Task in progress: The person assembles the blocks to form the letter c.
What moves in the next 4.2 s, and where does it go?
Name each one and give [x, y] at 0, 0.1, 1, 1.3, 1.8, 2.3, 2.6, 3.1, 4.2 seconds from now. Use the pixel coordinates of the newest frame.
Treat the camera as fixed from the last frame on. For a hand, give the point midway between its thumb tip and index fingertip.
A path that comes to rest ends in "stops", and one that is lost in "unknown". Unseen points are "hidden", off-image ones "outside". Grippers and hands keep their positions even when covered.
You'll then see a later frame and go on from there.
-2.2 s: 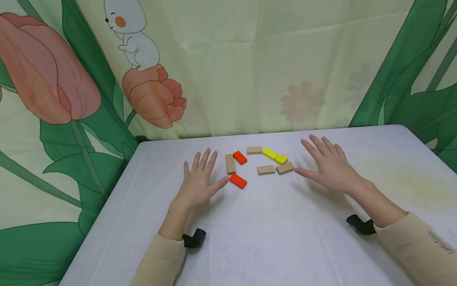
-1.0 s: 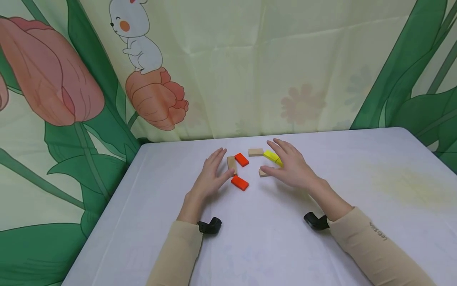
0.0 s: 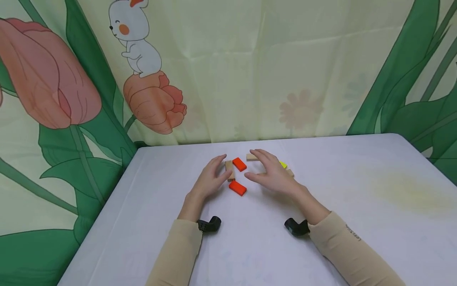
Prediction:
left hand: [231, 163] [231, 163] [231, 169] [231, 169] [232, 170] [233, 171] stops
right hand: [251, 163] [250, 163] [244, 182] [243, 187] [241, 192] [244, 192] [246, 193] [249, 194] [249, 196]

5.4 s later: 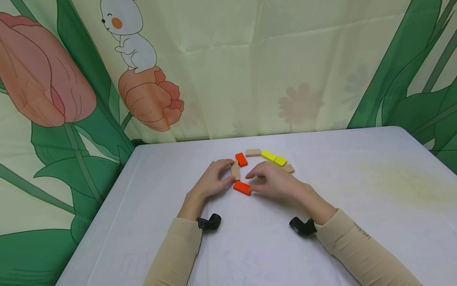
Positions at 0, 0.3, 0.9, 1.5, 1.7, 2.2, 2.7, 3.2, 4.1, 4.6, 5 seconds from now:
plain wooden block: [267, 171] [267, 171] [267, 171] [265, 172] [265, 172] [265, 172] [263, 172] [261, 180] [261, 191] stops
right hand: [252, 185] [256, 177] [267, 173] [270, 173] [270, 173] [269, 173] [268, 173] [267, 181] [266, 192] stops

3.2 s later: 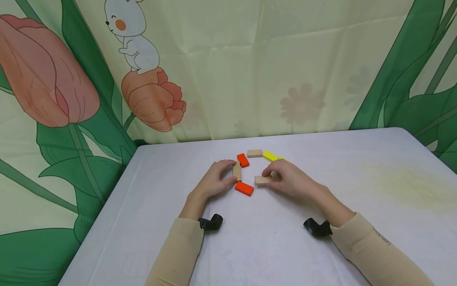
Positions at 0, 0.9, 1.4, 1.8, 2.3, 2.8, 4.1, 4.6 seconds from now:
plain wooden block: [263, 180] [262, 192] stops
right hand: [268, 181] [267, 193] [266, 195] [266, 195] [266, 196] [266, 196] [268, 192] [269, 191]

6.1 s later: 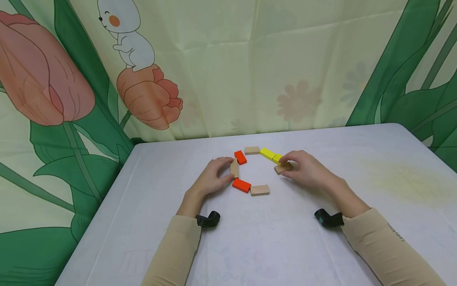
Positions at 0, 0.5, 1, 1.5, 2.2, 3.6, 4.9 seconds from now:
plain wooden block: [283, 168] [284, 169] [284, 171] [281, 174] [277, 181] stops
right hand: [284, 170] [286, 171] [285, 172] [284, 176] [281, 184] [279, 187] [279, 181]

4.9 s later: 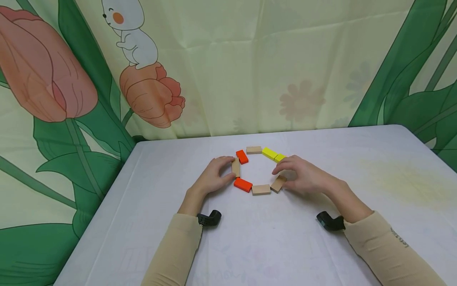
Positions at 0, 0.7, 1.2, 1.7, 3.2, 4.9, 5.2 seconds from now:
yellow block: [280, 157] [280, 157] [280, 157] [281, 159] [282, 168] stops
right hand: [281, 181] [287, 168] [286, 161] [284, 162] [287, 168] stops

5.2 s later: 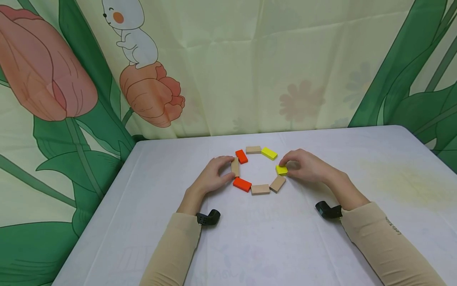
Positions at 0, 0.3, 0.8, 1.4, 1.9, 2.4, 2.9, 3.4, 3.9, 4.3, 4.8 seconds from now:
right hand: [286, 171] [287, 171] [286, 170] [286, 167] [282, 160] [270, 152] [256, 149] [247, 150] [243, 154] stops

